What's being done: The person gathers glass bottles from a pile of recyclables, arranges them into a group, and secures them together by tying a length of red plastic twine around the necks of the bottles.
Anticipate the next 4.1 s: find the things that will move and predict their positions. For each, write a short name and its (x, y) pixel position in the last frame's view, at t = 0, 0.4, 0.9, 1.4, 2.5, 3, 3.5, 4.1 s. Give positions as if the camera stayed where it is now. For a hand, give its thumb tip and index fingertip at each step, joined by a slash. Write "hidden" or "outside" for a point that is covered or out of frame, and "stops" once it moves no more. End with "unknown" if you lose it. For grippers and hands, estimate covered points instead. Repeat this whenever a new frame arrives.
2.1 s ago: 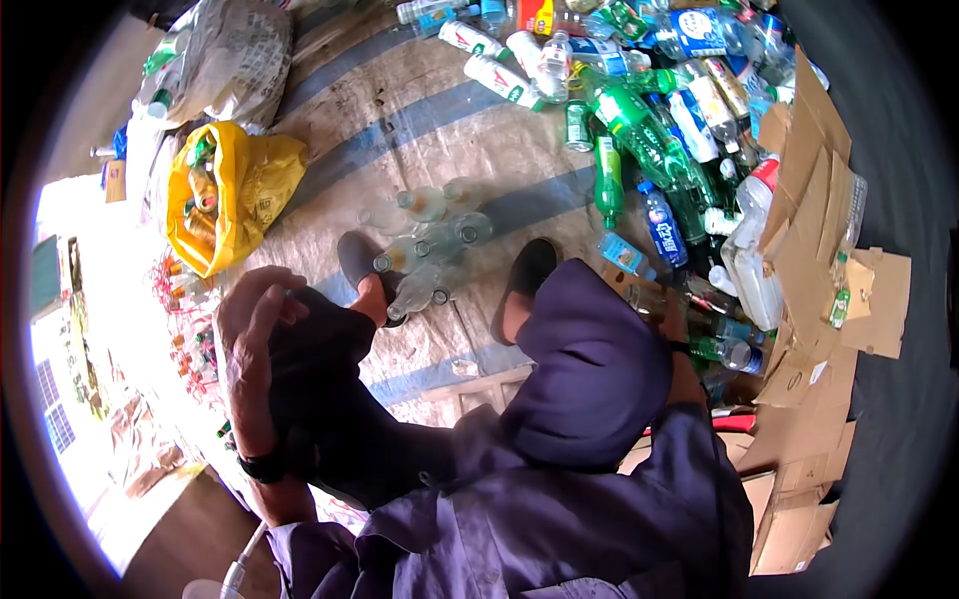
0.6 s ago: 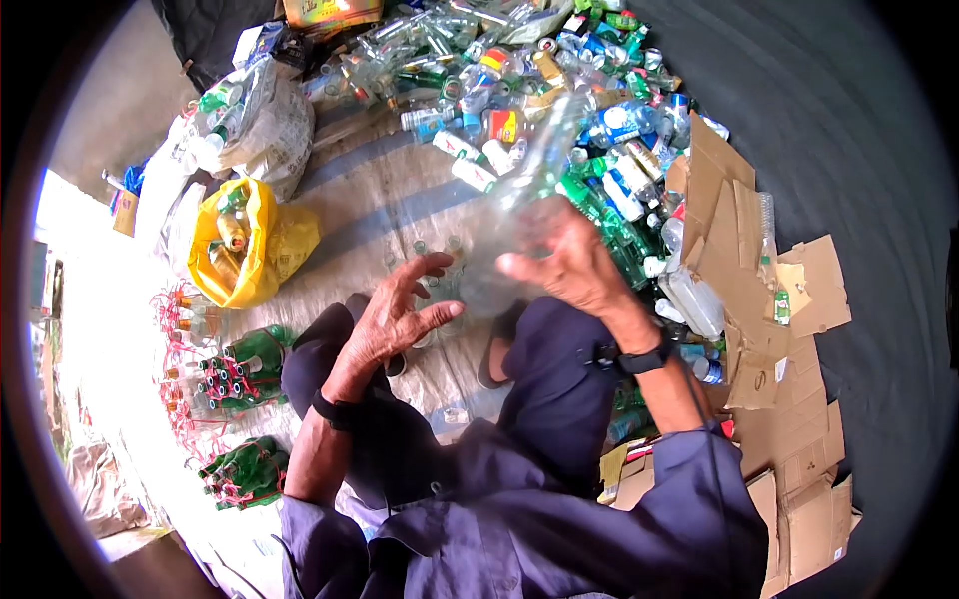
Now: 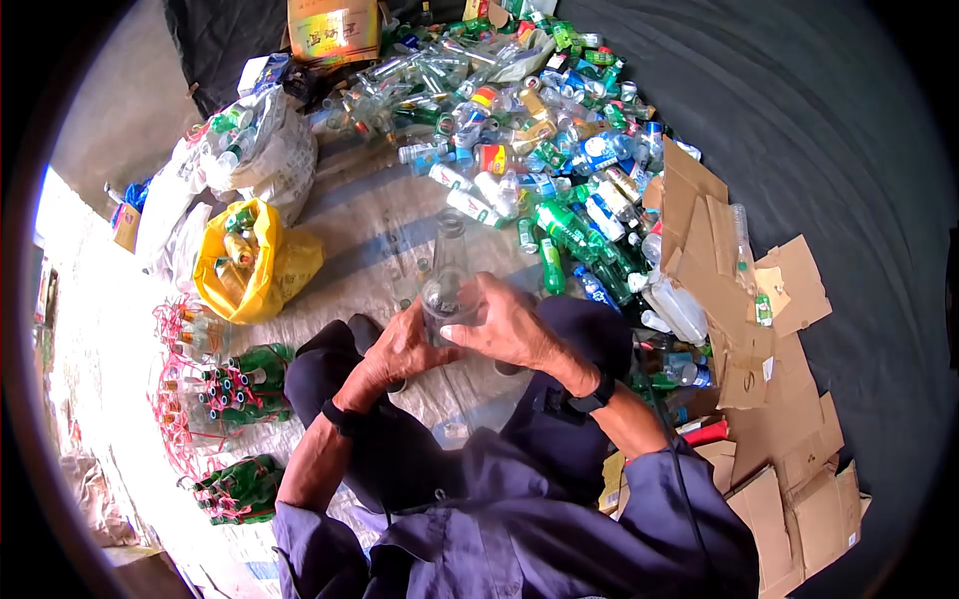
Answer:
clear glass bottle: (450, 282) (479, 289) (491, 298) (494, 329) (477, 321) stops
left hand: (457, 352)/(447, 294) (471, 350)/(452, 297) (454, 327)/(446, 311) (386, 281)/(392, 282) (398, 294)/(403, 290) (417, 289)/(421, 288) (436, 273)/(440, 275) (445, 264)/(447, 269)
right hand: (451, 328)/(465, 282) (477, 293)/(493, 256) (483, 306)/(504, 302) (489, 324)/(508, 309) (468, 311)/(482, 313) (472, 322)/(488, 317) (461, 360)/(473, 357) (620, 281)/(624, 262)

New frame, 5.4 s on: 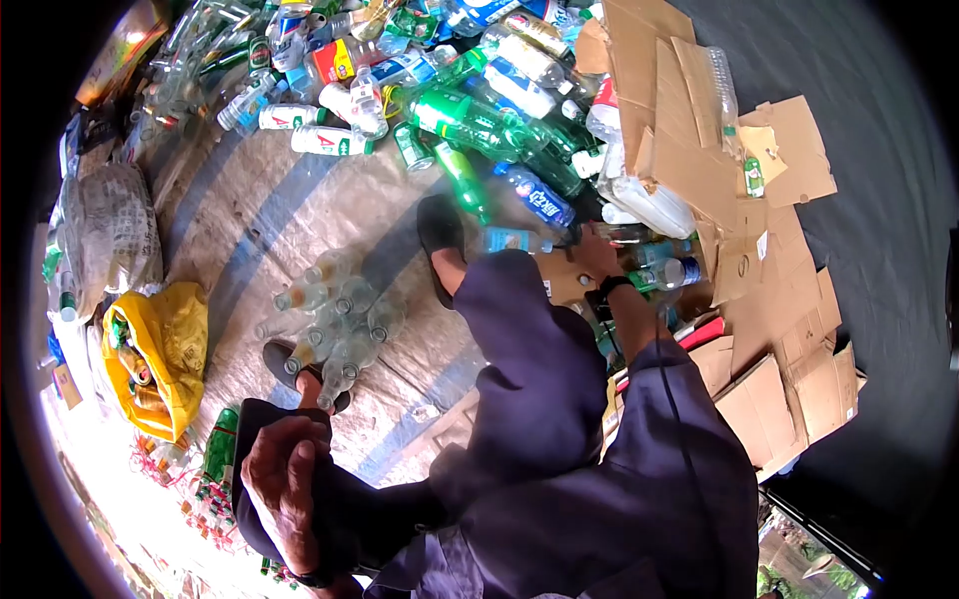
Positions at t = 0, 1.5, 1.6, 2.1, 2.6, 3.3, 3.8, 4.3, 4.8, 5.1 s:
clear glass bottle with orange label: (617, 237) (582, 261) (576, 264) (577, 258) (578, 276) (574, 331) (562, 339) (573, 337) (635, 315) (664, 317)
left hand: (306, 436)/(312, 426) (316, 423)/(314, 404) (317, 422)/(315, 402) (318, 426)/(314, 409) (313, 446)/(305, 428) (317, 462)/(316, 442) (310, 439)/(306, 418) (302, 439)/(300, 419) (292, 453)/(294, 432) (284, 457)/(284, 440)
right hand: (577, 245)/(585, 223) (550, 261)/(554, 263) (545, 271)/(555, 264) (549, 272)/(556, 253) (544, 303)/(565, 283) (544, 350)/(566, 333) (536, 362)/(561, 340) (558, 353)/(583, 336) (602, 315)/(616, 306) (656, 325)/(685, 296)

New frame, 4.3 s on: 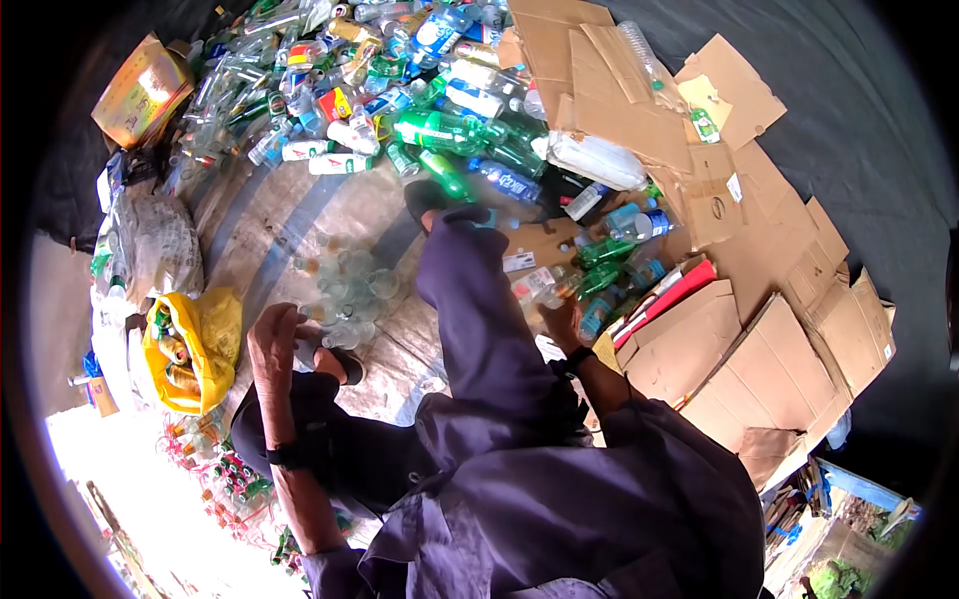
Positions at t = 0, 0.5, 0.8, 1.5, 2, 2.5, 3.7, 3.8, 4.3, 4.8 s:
clear glass bottle with orange label: (548, 285) (587, 242) (558, 193) (367, 135) (360, 199) (387, 223) (380, 236) stops
left hand: (291, 308)/(295, 305) (281, 316)/(288, 311) (276, 326)/(280, 322) (250, 337)/(261, 331) (256, 343)/(264, 340) (254, 356)/(261, 347) (206, 474)/(207, 464) (232, 504)/(231, 494) (451, 515)/(454, 515) (424, 477)/(416, 473)
right hand: (537, 301)/(559, 283) (558, 246)/(569, 237) (552, 193)/(574, 169) (353, 152)/(379, 128) (349, 210)/(363, 186) (380, 226)/(386, 202) (404, 250)/(415, 249) (414, 240)/(423, 236) (386, 243)/(400, 218) (380, 270)/(382, 272)

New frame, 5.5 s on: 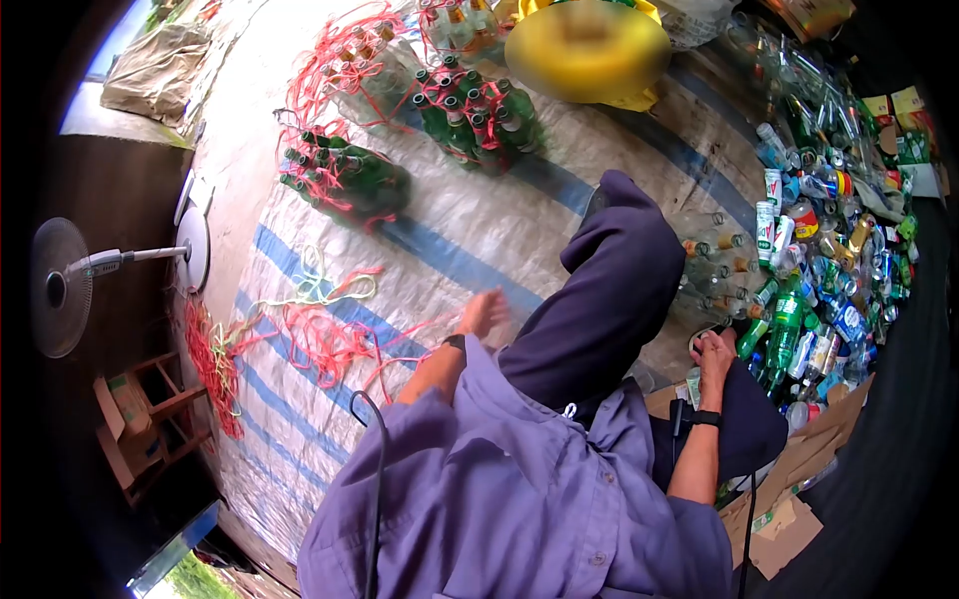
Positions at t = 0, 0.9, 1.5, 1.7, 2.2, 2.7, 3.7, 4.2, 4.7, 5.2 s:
red plastic twine: (442, 326) (618, 303) (655, 331) (646, 299) (613, 278) (553, 253) (556, 225) (632, 264) (687, 323) (668, 289)
left hand: (499, 289)/(502, 295) (770, 154)/(777, 145) (585, 203)/(586, 195) (577, 255)/(576, 230) (554, 233)/(556, 233) (508, 193)/(514, 195) (525, 189)/(524, 179) (572, 196)/(574, 192) (609, 236)/(612, 236) (601, 214)/(599, 186)
right hand: (705, 331)/(705, 327) (802, 261)/(790, 226) (782, 233)/(756, 205) (810, 244)/(779, 205) (851, 249)/(838, 210) (860, 285)/(858, 250) (842, 314)/(839, 294) (832, 284)/(851, 271) (644, 243)/(643, 211) (648, 230)/(637, 227)

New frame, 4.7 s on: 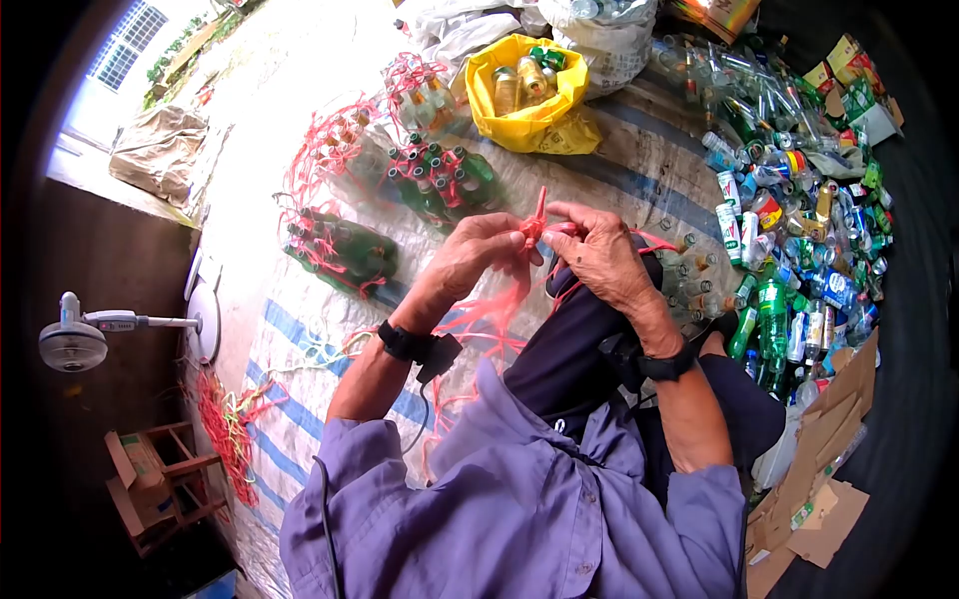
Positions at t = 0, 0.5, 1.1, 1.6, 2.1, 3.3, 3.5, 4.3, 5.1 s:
red plastic twine: (532, 234) (531, 228) (541, 235) (538, 249) (538, 248) (541, 250) (541, 251) (544, 245) (540, 239)
left hand: (523, 232)/(531, 235) (514, 217)/(518, 202) (542, 243)/(538, 221) (525, 238)/(535, 243) (519, 233)/(528, 236) (527, 239)/(529, 241) (525, 238)/(531, 248) (537, 239)/(541, 244) (539, 247)/(535, 231)
right hand: (551, 230)/(549, 209) (556, 222)/(552, 225) (551, 227)/(551, 239) (555, 222)/(555, 220) (562, 222)/(570, 196) (557, 233)/(554, 231) (554, 233)/(552, 222) (549, 241)/(554, 238) (550, 231)/(551, 240)

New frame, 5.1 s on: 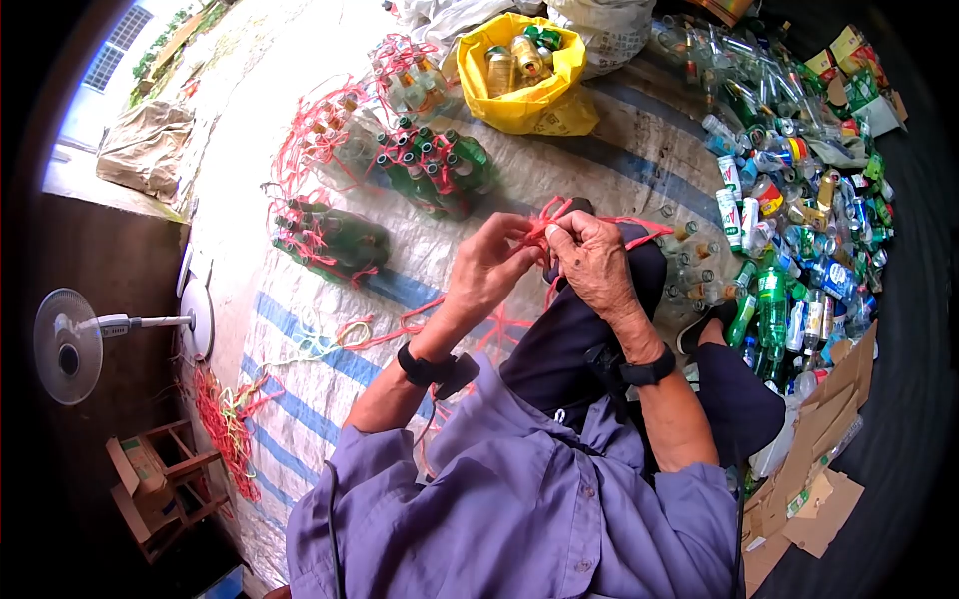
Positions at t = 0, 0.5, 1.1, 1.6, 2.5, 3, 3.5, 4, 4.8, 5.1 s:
left hand: (538, 242)/(534, 225) (532, 241)/(535, 238) (533, 251)/(536, 254) (538, 247)/(540, 241) (531, 242)/(532, 233) (528, 230)/(531, 227) (532, 230)/(535, 225) (513, 214)/(519, 211) (522, 237)/(529, 212) (526, 226)/(529, 222)
right hand: (550, 225)/(552, 235) (554, 223)/(555, 233) (547, 236)/(557, 238) (554, 236)/(557, 218) (548, 227)/(549, 230) (548, 228)/(546, 222) (554, 227)/(551, 212) (551, 228)/(548, 204) (545, 228)/(548, 233) (547, 228)/(550, 229)

